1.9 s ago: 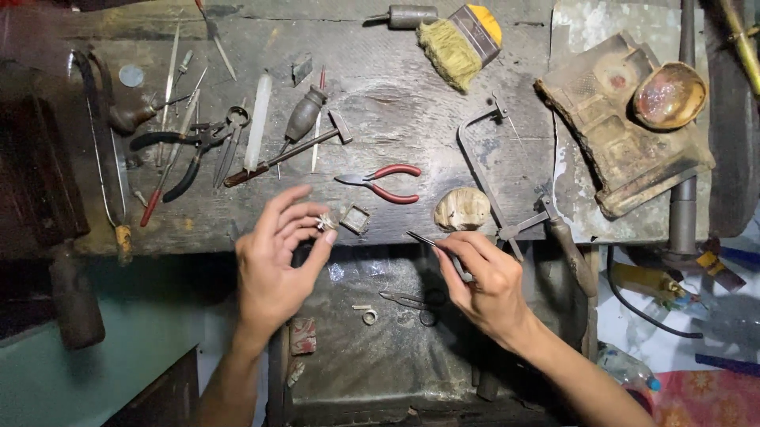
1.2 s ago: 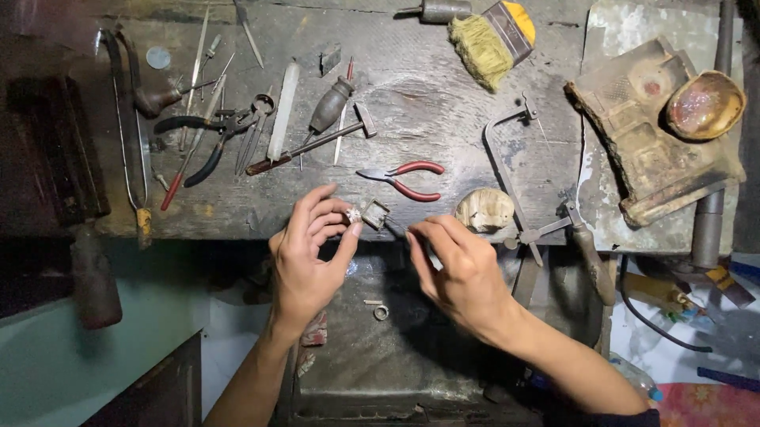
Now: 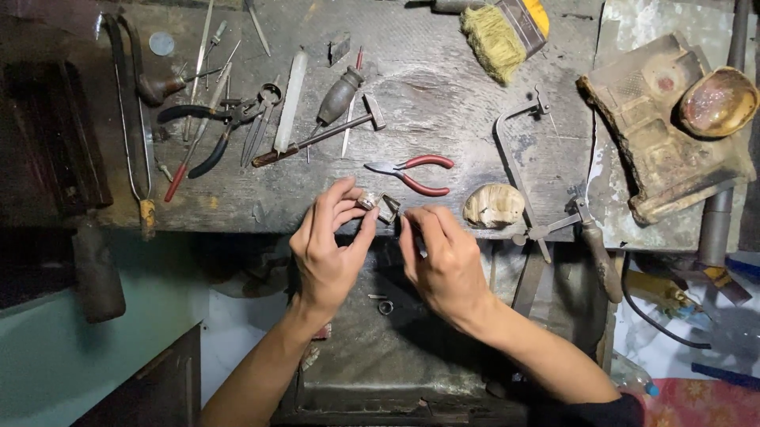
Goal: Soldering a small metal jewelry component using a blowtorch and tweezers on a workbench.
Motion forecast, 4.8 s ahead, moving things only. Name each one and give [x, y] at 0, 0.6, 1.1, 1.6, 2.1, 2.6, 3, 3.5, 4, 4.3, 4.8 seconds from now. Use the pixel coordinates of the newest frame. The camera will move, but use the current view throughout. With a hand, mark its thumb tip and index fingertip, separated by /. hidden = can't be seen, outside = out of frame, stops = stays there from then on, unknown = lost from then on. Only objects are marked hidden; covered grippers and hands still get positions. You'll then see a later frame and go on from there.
left hand: [373, 208]/[352, 180] [377, 209]/[354, 185] [375, 208]/[357, 189] [373, 208]/[351, 189] [362, 213]/[352, 197] [361, 214]/[357, 209] stops

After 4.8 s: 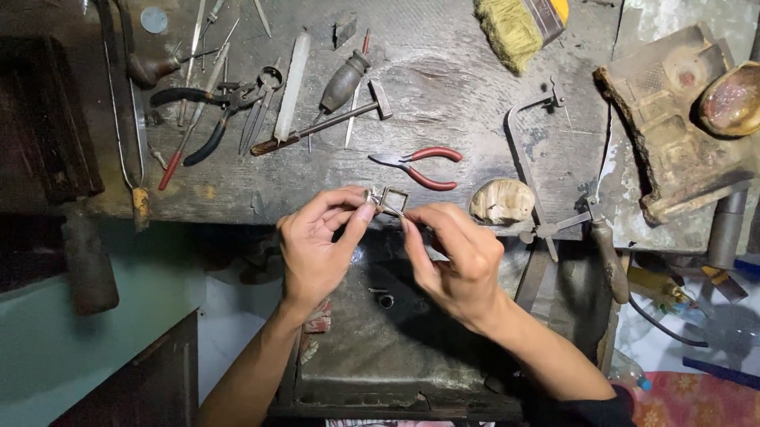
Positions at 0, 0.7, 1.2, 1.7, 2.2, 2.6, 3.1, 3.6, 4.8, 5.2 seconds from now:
steel tweezers: [399, 215] [403, 214] [402, 215] [403, 216] [414, 218] [405, 207] [403, 204] [402, 200] stops
small square metal tray: [394, 200] [394, 200] [394, 200] [394, 200] [394, 200] [394, 200] [393, 196] [394, 189] stops
left hand: [370, 208]/[363, 205] [369, 207]/[362, 204] [369, 208]/[362, 205] [370, 208]/[364, 205] [366, 206]/[360, 204] [372, 208]/[367, 205] [372, 207]/[367, 204] [372, 208]/[367, 205] [377, 196]/[373, 193] [381, 194]/[378, 190]
right hand: [408, 219]/[404, 219] [414, 221]/[410, 220] [412, 221]/[407, 221] [410, 220]/[407, 217] [422, 222]/[422, 218] [413, 217]/[412, 209] [412, 213]/[408, 206] [409, 208]/[408, 203] stops

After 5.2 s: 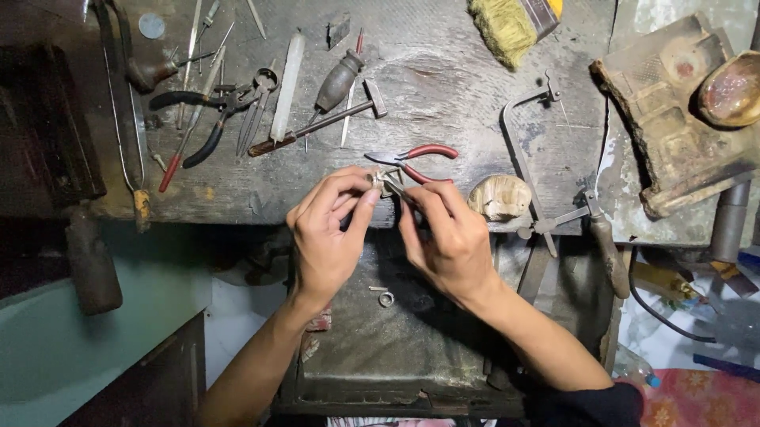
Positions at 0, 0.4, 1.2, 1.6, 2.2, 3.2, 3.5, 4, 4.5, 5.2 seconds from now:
steel tweezers: [403, 195] [407, 191] [413, 191] [412, 190] [412, 188] [415, 214] [414, 215] [408, 212] [404, 210] [425, 193]
right hand: [408, 199]/[403, 193] [413, 198]/[409, 191] [416, 199]/[414, 194] [414, 198]/[412, 193] [417, 197]/[415, 190] [414, 217]/[415, 211] [411, 216]/[410, 207] [407, 216]/[405, 208] [408, 213]/[402, 208] [433, 201]/[431, 193]

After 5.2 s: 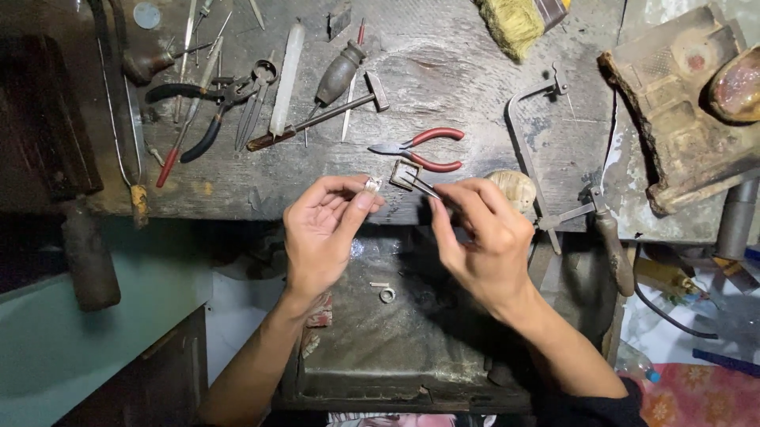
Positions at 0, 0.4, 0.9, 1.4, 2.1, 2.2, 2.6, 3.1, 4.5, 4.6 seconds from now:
steel tweezers: [426, 190] [422, 180] [421, 169] [407, 205] [409, 208] [409, 208] [409, 209] [408, 209] [441, 145] [425, 110]
right hand: [434, 197]/[432, 190] [429, 189]/[426, 180] [430, 182]/[424, 179] [412, 210]/[407, 204] [413, 213]/[410, 204] [414, 214]/[410, 206] [415, 216]/[410, 208] [412, 215]/[408, 207] [445, 158]/[440, 135] [432, 129]/[431, 98]

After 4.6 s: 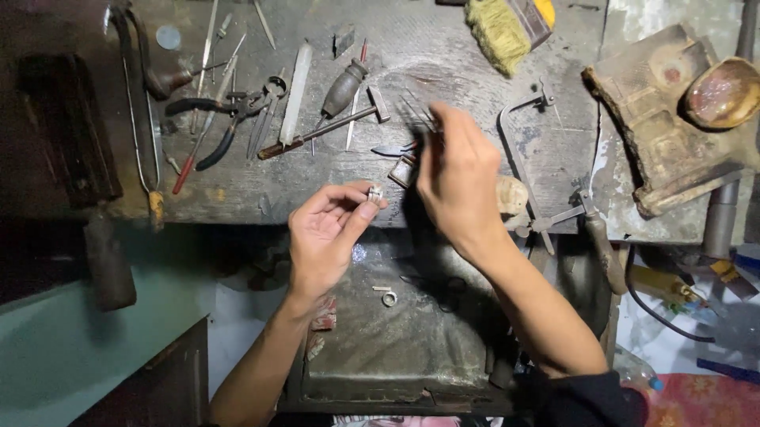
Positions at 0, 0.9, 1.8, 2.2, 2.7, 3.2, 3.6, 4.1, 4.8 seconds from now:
silver ring with ornate setting: [374, 193] [678, 208] [730, 192] [714, 191] [713, 192] [713, 194] [675, 190] stops
steel tweezers: [425, 122] [453, 79] stops
glazed crucible bowl: [721, 95] [721, 95] [721, 95] [721, 95] [721, 95] [721, 95] [716, 102] stops
left hand: [375, 209]/[369, 202] [644, 221]/[648, 217] [691, 206]/[694, 196] [581, 223]/[586, 217] [452, 242]/[466, 214] [642, 132]/[627, 90] [662, 103]/[649, 69] [674, 96]/[662, 71] [547, 210]/[568, 167]
right hand: [433, 139]/[431, 111] [671, 226]/[684, 215] [718, 204]/[733, 194] [701, 203]/[716, 193] [698, 204]/[719, 191] [754, 198]/outside [754, 192]/outside [756, 201]/outside [677, 196]/[697, 191]

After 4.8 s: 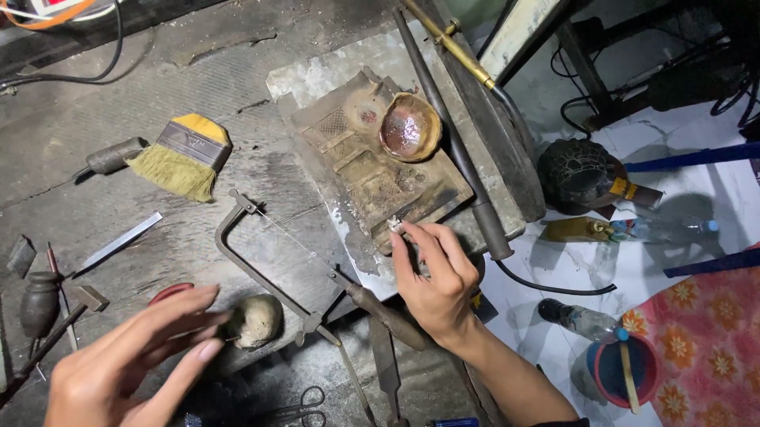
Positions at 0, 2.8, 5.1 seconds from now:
left hand: [221, 350]/[216, 300] outside outside
right hand: [396, 234]/[404, 225] outside/[438, 408] [483, 59]/[483, 75]

